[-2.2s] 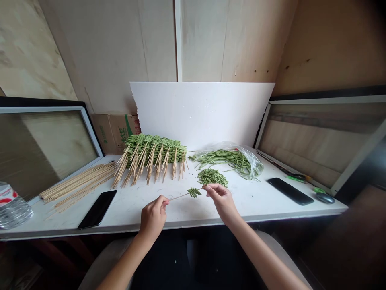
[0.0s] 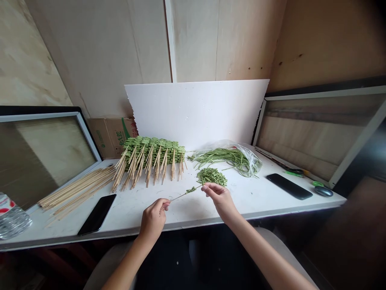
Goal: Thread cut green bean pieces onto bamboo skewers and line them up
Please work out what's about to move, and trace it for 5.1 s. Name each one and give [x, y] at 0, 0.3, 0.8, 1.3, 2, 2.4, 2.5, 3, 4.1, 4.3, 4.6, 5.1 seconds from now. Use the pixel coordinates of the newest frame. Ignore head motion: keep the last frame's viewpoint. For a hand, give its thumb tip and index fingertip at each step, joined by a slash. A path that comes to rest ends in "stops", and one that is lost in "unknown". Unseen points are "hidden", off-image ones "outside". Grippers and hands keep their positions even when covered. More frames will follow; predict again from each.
cut green bean piece: hidden hidden hidden hidden hidden [206, 189] [205, 189] [207, 190] [200, 186] [199, 186] [200, 186] [197, 189]
right hand: [203, 187]/[203, 187] [202, 188]/[201, 190] [202, 188]/[201, 188] [203, 187]/[203, 189] [201, 191]/[197, 190] [211, 191]/[209, 189] [209, 191]/[209, 190] [211, 190]/[209, 192] [209, 182]/[204, 184] [209, 182]/[204, 184] [207, 184]/[205, 185] [203, 187]/[202, 188]

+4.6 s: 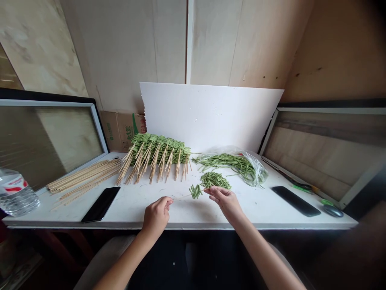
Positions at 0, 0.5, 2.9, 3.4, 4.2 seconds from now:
bamboo skewer with bean pieces: [190, 193] [190, 195] [171, 197] [170, 196] [166, 194]
long green bean: hidden hidden [226, 147] [217, 128] [169, 173]
left hand: [164, 205]/[172, 205] [162, 208]/[172, 206] [153, 196]/[153, 200] [151, 195]/[154, 199] [167, 174]/[173, 175]
right hand: [213, 187]/[209, 189] [208, 191]/[206, 191] [233, 139]/[235, 140] [224, 124]/[227, 128] [187, 179]/[187, 175]

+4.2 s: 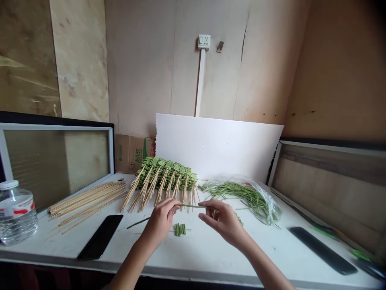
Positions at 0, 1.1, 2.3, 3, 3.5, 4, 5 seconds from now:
long green bean: [180, 205] [182, 225] [182, 228] [166, 236] [168, 239] [158, 240] [178, 238]
left hand: [178, 206]/[183, 208] [187, 226]/[189, 225] [185, 228]/[189, 229] [199, 238]/[201, 241] [193, 248]/[202, 260] [190, 228]/[196, 233] [193, 238]/[197, 239]
right hand: [200, 214]/[198, 208] [208, 224]/[208, 225] [204, 232]/[204, 223] [200, 240]/[201, 239] [200, 246]/[202, 253] [200, 240]/[200, 241] [201, 239]/[200, 237]

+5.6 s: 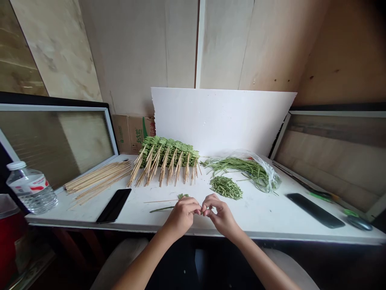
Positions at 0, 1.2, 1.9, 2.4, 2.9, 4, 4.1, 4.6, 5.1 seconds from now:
long green bean: [172, 208] [180, 204] [174, 206] [173, 201] [176, 200] [180, 198] [181, 198] [193, 204] [192, 203]
left hand: [193, 206]/[200, 215] [196, 204]/[201, 197] [195, 210]/[204, 219] [198, 204]/[202, 209] [197, 207]/[201, 217] [192, 198]/[198, 197] [192, 199]/[199, 197] [197, 204]/[205, 202] [197, 204]/[199, 204]
right hand: [201, 208]/[203, 214] [201, 205]/[199, 203] [202, 211]/[203, 214] [203, 207]/[203, 206] [204, 209]/[204, 213] [210, 196]/[207, 199] [209, 198]/[206, 198] [204, 202]/[203, 200] [202, 205]/[202, 201]

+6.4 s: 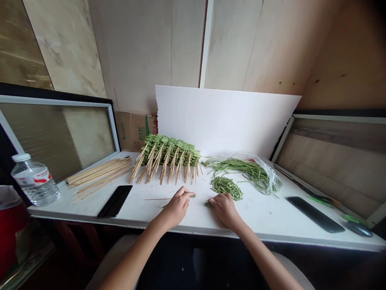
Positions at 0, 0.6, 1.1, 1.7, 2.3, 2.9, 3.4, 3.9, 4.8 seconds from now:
long green bean: [192, 196] [199, 202] [200, 209] [192, 195] [198, 203] [202, 210] [193, 197] [199, 204] [193, 209]
left hand: [189, 198]/[198, 196] [197, 203]/[199, 203] [194, 207]/[202, 216] [190, 196]/[197, 193] [198, 204]/[202, 197] [194, 209]/[202, 217] [192, 200]/[199, 191] [198, 205]/[203, 190] [197, 206]/[201, 213]
right hand: [211, 198]/[209, 203] [205, 202]/[203, 202] [202, 208]/[203, 211] [212, 198]/[209, 200] [204, 201]/[200, 201] [205, 205]/[204, 211] [211, 199]/[209, 200] [204, 205]/[201, 204] [204, 206]/[204, 212]

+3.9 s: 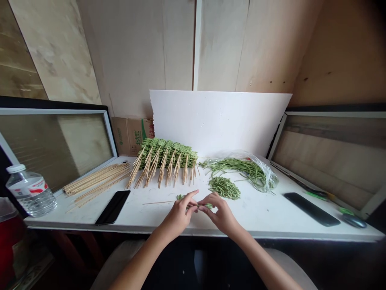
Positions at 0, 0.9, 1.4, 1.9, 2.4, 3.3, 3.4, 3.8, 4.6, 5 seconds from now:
long green bean: [197, 205] [190, 211] [190, 205] [198, 202] [198, 211] [200, 208] [200, 210] hidden hidden hidden
left hand: [196, 207]/[200, 191] [195, 207]/[199, 214] [193, 196]/[194, 202] [197, 201]/[198, 200] [193, 214]/[201, 219] [203, 207]/[202, 213] [202, 208]/[202, 216] [201, 205]/[199, 217] [199, 206]/[198, 207] [201, 208]/[197, 206]
right hand: [201, 206]/[199, 205] [201, 207]/[201, 212] [206, 200]/[205, 202] [201, 204]/[201, 203] [204, 211]/[200, 215] [202, 208]/[202, 210] [201, 210]/[202, 212] [205, 208]/[204, 211] [238, 189]/[237, 190] [232, 183]/[229, 188]

